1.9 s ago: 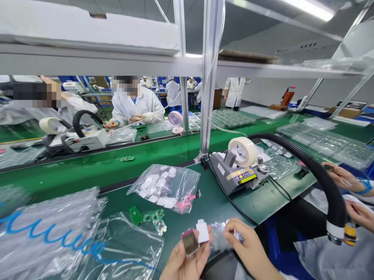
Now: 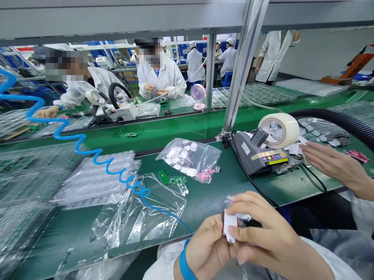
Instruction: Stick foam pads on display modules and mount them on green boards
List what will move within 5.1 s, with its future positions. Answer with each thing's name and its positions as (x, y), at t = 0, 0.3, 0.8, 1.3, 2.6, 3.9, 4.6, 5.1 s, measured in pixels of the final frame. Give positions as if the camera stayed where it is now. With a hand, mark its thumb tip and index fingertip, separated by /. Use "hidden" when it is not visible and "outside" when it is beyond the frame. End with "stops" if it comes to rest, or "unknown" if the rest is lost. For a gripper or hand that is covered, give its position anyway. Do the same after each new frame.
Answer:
small grey display module: (224, 223) (224, 225) (222, 220) (227, 214) (238, 207) (161, 212) hidden hidden
white foam pad: (230, 226) (231, 227) (228, 224) (233, 218) (238, 217) hidden hidden hidden
green circuit board: (182, 187) (182, 187) (182, 187) (182, 187) (182, 187) (181, 186) (191, 228) (207, 239)
left hand: (222, 218)/(237, 230) (226, 220)/(238, 232) (228, 218)/(237, 224) (232, 216)/(239, 219) (233, 203)/(236, 208) (158, 211)/(158, 215) (201, 242)/(186, 199) (213, 247)/(203, 203)
right hand: (238, 253)/(231, 236) (234, 240)/(233, 241) (234, 237)/(231, 236) (240, 238)/(231, 225) (262, 197)/(266, 206) (180, 188)/(184, 184) (209, 237)/(198, 228) (226, 236)/(212, 233)

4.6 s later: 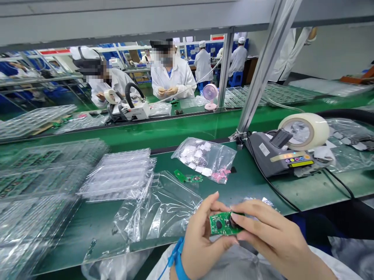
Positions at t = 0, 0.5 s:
green circuit board: (224, 224) (245, 235)
left hand: (234, 239)/(218, 195) (247, 245)/(235, 200)
right hand: (243, 234)/(233, 224) (265, 234)/(252, 230)

